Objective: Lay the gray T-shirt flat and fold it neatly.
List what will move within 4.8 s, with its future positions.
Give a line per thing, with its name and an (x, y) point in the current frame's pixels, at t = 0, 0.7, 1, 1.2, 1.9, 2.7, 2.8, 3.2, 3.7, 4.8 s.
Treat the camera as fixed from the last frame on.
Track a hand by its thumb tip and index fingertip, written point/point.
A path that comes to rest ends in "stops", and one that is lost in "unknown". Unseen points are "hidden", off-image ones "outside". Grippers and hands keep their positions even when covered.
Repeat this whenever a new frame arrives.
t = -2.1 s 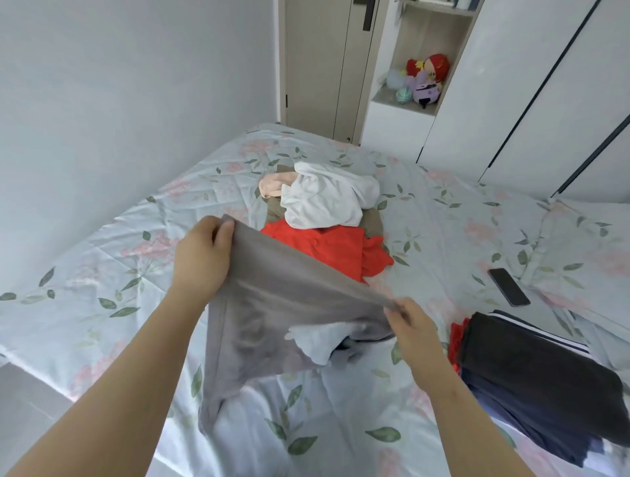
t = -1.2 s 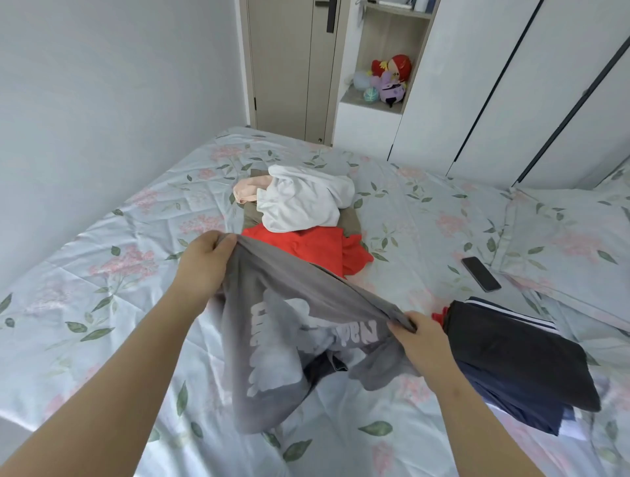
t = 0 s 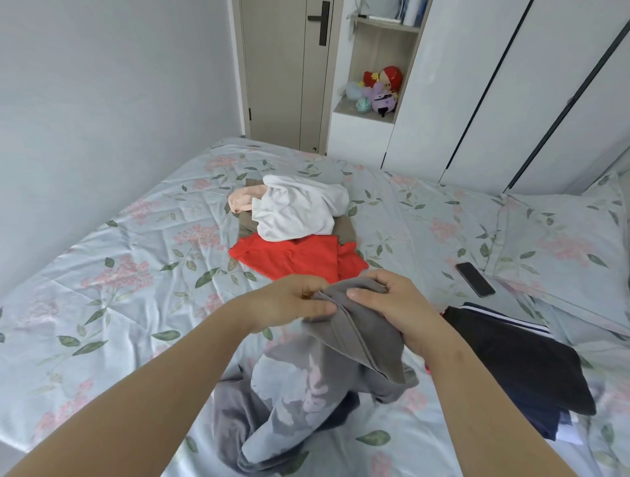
gray printed T-shirt: (310, 374) (303, 359) (296, 347) (295, 370) (280, 359) outside outside hidden (121, 405) (265, 353)
left hand: (335, 309)/(328, 309) (316, 286)/(316, 276) (287, 247)/(283, 244) (323, 285)/(319, 235) (259, 181)/(244, 197) outside outside unknown
right hand: (345, 290)/(347, 285) (341, 277)/(340, 275) (364, 310)/(377, 315) (345, 285)/(339, 285) (388, 319)/(388, 318) (251, 205)/(226, 189) (237, 214)/(220, 192) unknown

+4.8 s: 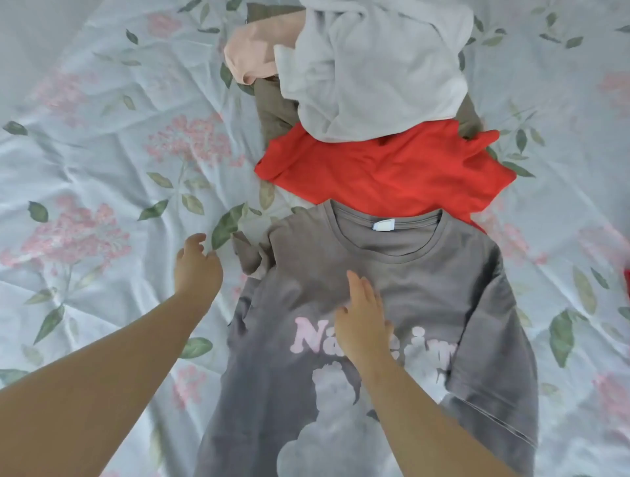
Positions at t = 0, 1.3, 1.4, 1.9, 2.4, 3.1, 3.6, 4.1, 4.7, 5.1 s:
gray printed T-shirt: (379, 379) (328, 398) (340, 401) (352, 379) (345, 352) (352, 374) (340, 372) (356, 368) (356, 357) (349, 362)
left hand: (209, 251)/(202, 230) (165, 294)/(166, 294) (158, 303)/(162, 307) (234, 255)/(231, 230) (204, 222)/(211, 223) (393, 320)/(375, 287) (474, 314)/(464, 278) (531, 311)/(529, 275) (532, 313)/(529, 275) (513, 365)/(506, 330)
right hand: (346, 304)/(350, 268) (310, 329)/(329, 296) (310, 335)/(327, 299) (315, 238)/(316, 211) (331, 199)/(328, 195) (469, 373)/(466, 362) (623, 328)/(610, 340) (609, 387)/(622, 383) (616, 353)/(620, 357) (623, 402)/(621, 411)

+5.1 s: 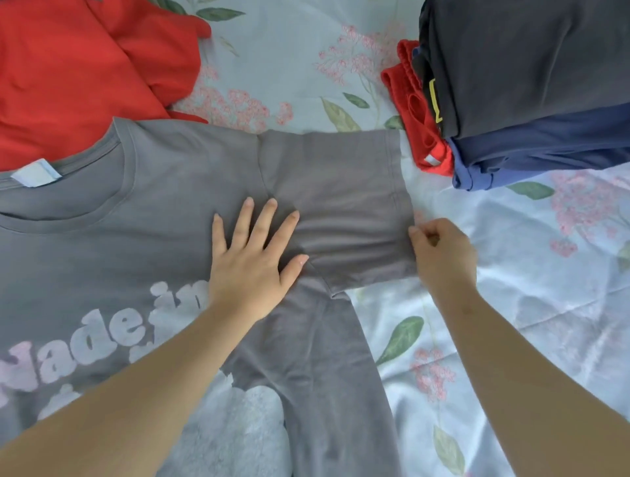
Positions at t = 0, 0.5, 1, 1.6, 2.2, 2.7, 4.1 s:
gray printed T-shirt: (148, 359) (143, 394) (158, 417) outside outside outside (111, 440)
left hand: (302, 253)/(291, 217) (284, 393)/(272, 345) outside/(263, 455) outside outside outside outside
right hand: (417, 220)/(422, 231) (392, 370)/(401, 399) outside outside outside outside (50, 446)/(39, 378)

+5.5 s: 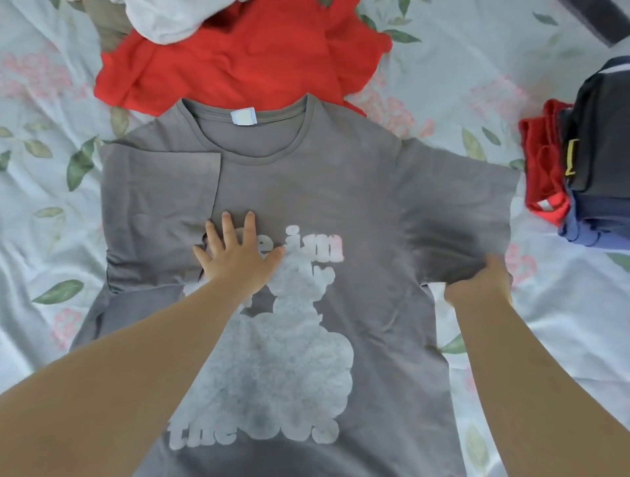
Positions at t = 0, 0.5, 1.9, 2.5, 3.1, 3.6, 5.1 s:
gray printed T-shirt: (271, 315) (260, 311) (259, 300) (271, 300) (219, 313) (178, 309) (144, 354)
left hand: (283, 243)/(248, 210) (261, 219)/(245, 203) (306, 195)/(306, 161) (401, 220)/(375, 189) (287, 169)/(284, 167) (115, 187)/(124, 173) (60, 413)/(65, 406)
right hand: (463, 256)/(496, 250) (332, 273)/(339, 240) (413, 196)/(414, 212) (391, 305)/(412, 297) (256, 321)/(256, 274) (127, 361)/(134, 313) outside

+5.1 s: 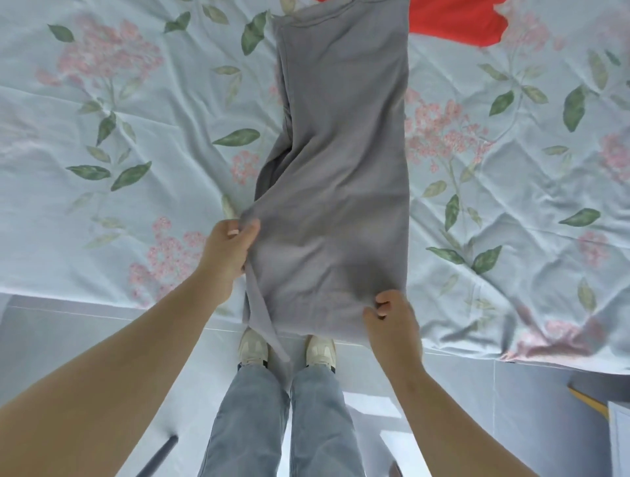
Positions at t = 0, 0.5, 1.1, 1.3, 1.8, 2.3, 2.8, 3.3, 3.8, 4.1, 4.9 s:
gray printed T-shirt: (335, 182) (333, 184) (338, 188) (338, 188) (339, 190) (340, 180) (337, 176) (334, 177) (336, 180) (338, 168) (336, 154)
left hand: (262, 221)/(252, 225) (245, 307)/(243, 310) (251, 336)/(252, 332) (261, 336)/(259, 331) (276, 311)/(260, 318) (276, 223)/(262, 228) (273, 136)/(272, 147) (279, 180)/(267, 177) (294, 87)/(284, 97) (277, 55)/(277, 77) (290, 15)/(287, 22)
right hand: (370, 308)/(372, 298) (408, 312)/(404, 313) (400, 338)/(411, 350) (411, 338)/(421, 348) (422, 336)/(419, 339) (406, 280)/(408, 283) (392, 207)/(404, 208) (394, 194)/(401, 204) (390, 143)/(395, 150) (402, 129)/(401, 131) outside/(403, 3)

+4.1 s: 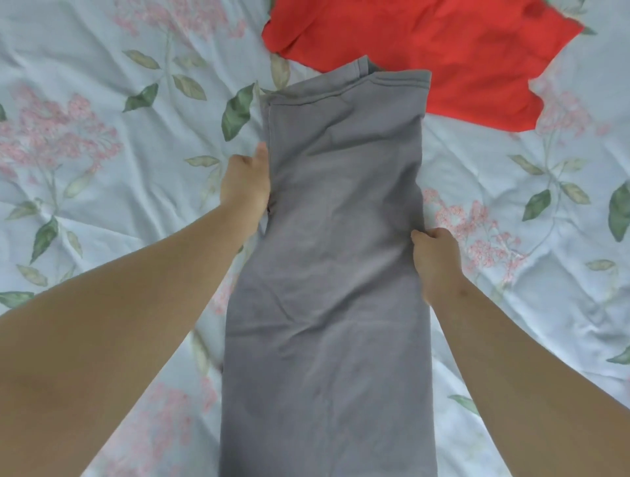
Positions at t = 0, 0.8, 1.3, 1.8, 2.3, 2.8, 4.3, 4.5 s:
gray printed T-shirt: (340, 285) (337, 265) (333, 166) (335, 293) (337, 329) (337, 333) (335, 345) (347, 446)
left hand: (265, 146)/(266, 167) (282, 93)/(278, 99) outside (278, 136)/(269, 111) (279, 350)/(274, 357) (287, 378)/(279, 367) (264, 456)/(286, 455) outside
right hand: (417, 234)/(417, 242) (422, 80)/(424, 89) outside (488, 146)/(513, 126) (414, 365)/(423, 379) (402, 381)/(413, 404) (416, 459)/(400, 463) outside

